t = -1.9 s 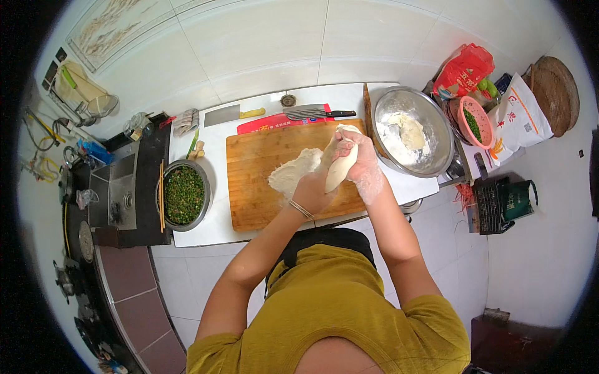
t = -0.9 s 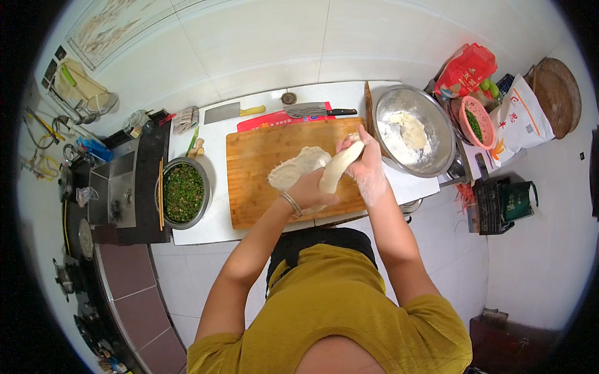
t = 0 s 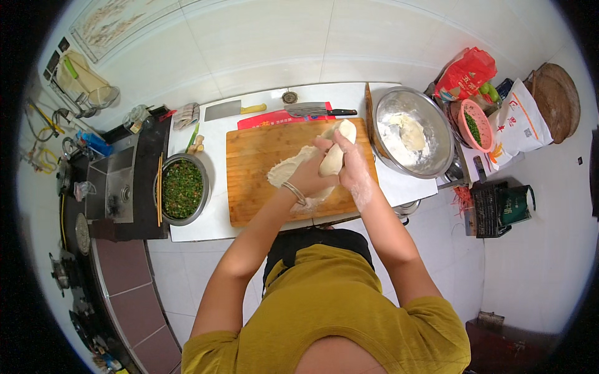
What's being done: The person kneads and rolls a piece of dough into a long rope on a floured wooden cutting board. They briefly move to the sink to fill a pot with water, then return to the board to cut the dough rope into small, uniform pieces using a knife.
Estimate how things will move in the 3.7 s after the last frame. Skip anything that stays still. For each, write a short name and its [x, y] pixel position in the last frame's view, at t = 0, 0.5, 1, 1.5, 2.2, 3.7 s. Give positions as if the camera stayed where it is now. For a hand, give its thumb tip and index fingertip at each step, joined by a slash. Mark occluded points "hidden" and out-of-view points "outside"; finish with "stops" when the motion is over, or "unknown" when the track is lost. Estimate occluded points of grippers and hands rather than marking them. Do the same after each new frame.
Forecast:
ring of white dough: [334, 156] [337, 157] [337, 171] [343, 169] [341, 170] [338, 178]
left hand: [339, 177]/[335, 159] [339, 182]/[335, 171] [338, 196]/[330, 176] [340, 198]/[334, 180] [337, 202]/[331, 182] [335, 203]/[330, 188]
right hand: [339, 129]/[329, 135] [336, 141]/[329, 145] [352, 132]/[351, 148] [353, 141]/[341, 138] [348, 130]/[343, 143] [335, 161]/[338, 161]

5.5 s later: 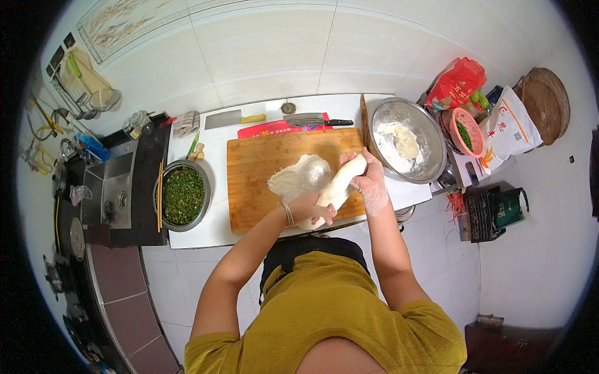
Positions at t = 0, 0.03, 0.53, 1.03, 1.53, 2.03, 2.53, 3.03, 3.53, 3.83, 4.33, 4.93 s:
ring of white dough: [338, 185] [338, 185] [331, 181] [318, 172] [323, 180] [324, 174] [324, 178] [321, 185] [323, 176] [326, 177] [325, 171] [324, 176]
left hand: [338, 209]/[331, 213] [338, 210]/[331, 213] [337, 154]/[342, 168] [302, 137]/[325, 144] [307, 135]/[317, 149] [300, 134]/[327, 143] [298, 132]/[314, 141] [309, 141]/[318, 155] [311, 146]/[331, 141] [307, 126]/[310, 146] [292, 121]/[307, 140] [303, 135]/[333, 141]
right hand: [364, 147]/[356, 153] [364, 148]/[355, 154] [363, 160]/[333, 165] [318, 199]/[317, 193] [321, 204]/[320, 199] [321, 191]/[320, 187] [320, 193]/[319, 189] [318, 210]/[316, 207] [321, 195]/[317, 190] [322, 199]/[322, 195] [325, 194]/[325, 193] [318, 194]/[320, 192]

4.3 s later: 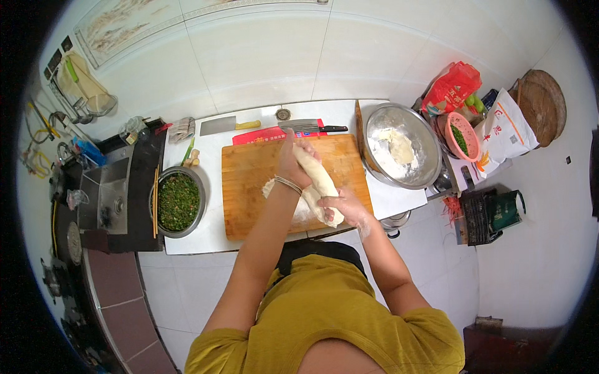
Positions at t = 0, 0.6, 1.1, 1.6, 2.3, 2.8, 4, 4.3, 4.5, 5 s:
left hand: [287, 129]/[301, 148] [298, 143]/[327, 148] [287, 129]/[314, 140] [303, 133]/[312, 148] [319, 148]/[331, 153] [291, 126]/[305, 137] [296, 131]/[318, 141] [299, 130]/[302, 152] [290, 128]/[302, 149] [283, 125]/[285, 149]

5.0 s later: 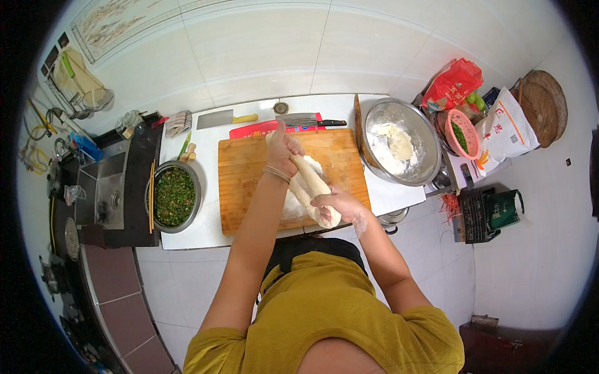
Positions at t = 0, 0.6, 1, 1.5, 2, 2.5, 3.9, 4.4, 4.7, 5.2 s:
ring of white dough: [310, 180] [320, 173] [320, 179] [313, 175] [310, 182] [305, 175] [309, 178] [311, 176] [315, 188] [316, 180]
left hand: [279, 119]/[281, 144] [305, 145]/[327, 152] [307, 125]/[310, 143] [284, 144]/[320, 139] [277, 122]/[284, 147] [277, 123]/[295, 141] [269, 113]/[275, 133] [284, 136]/[315, 142] [308, 136]/[312, 152] [310, 141]/[317, 153]
right hand: [312, 203]/[315, 202] [310, 182]/[312, 179] [317, 206]/[316, 200] [308, 193]/[309, 189] [305, 201]/[307, 196] [301, 189]/[305, 187] [317, 204]/[313, 198] [311, 190]/[311, 192] [313, 208]/[311, 204] [312, 192]/[312, 190]

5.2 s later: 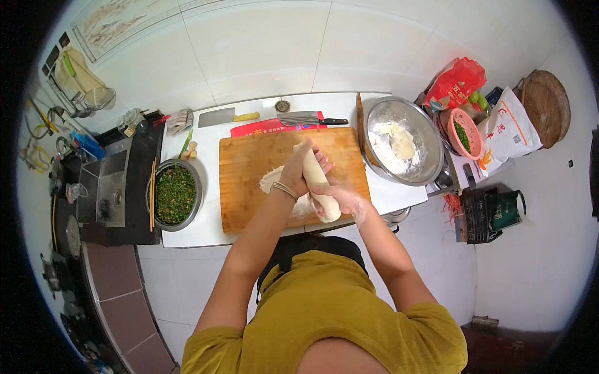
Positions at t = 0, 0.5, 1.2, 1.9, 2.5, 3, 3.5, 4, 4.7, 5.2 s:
ring of white dough: [316, 179] [317, 176] [322, 169] [327, 168] [325, 170] [324, 170] [334, 157] [335, 160] [331, 168] [327, 165]
left hand: [310, 139]/[318, 151] [291, 123]/[311, 141] [323, 193]/[319, 194] [324, 199]/[316, 192] [329, 193]/[319, 184] [324, 198]/[318, 193] [336, 191]/[330, 189] [335, 190]/[329, 182] [337, 194]/[327, 177] [327, 186]/[317, 176]
right hand: [312, 191]/[313, 189] [319, 179]/[307, 192] [344, 134]/[329, 143] [353, 124]/[348, 140] [342, 119]/[346, 140] [344, 120]/[339, 127] [357, 113]/[337, 120] [352, 126]/[333, 135] [345, 128]/[333, 145] [331, 128]/[329, 142]

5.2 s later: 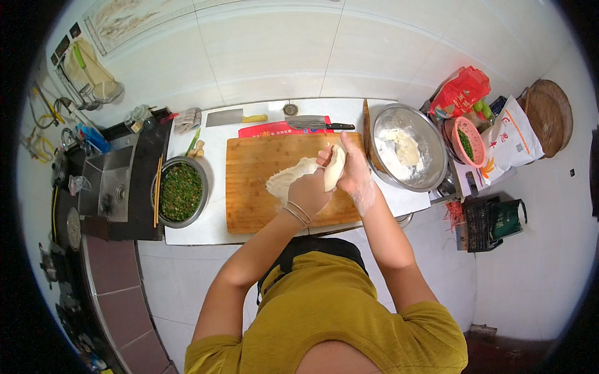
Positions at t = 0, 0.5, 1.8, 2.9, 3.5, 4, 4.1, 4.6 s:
ring of white dough: [334, 168] [339, 166] [338, 164] [345, 164] [342, 170] [348, 153] [348, 156] [343, 157]
left hand: [333, 189]/[324, 178] [344, 195]/[340, 192] [341, 187]/[331, 177] [347, 197]/[342, 191] [349, 202]/[339, 200] [351, 187]/[340, 182] [355, 182]/[345, 173] [346, 181]/[340, 184]
right hand: [340, 131]/[338, 145] [354, 130]/[338, 134] [352, 129]/[332, 145] [354, 127]/[344, 142] [356, 129]/[350, 149] [374, 118]/[345, 116] [358, 126]/[339, 128] [353, 117]/[338, 129]

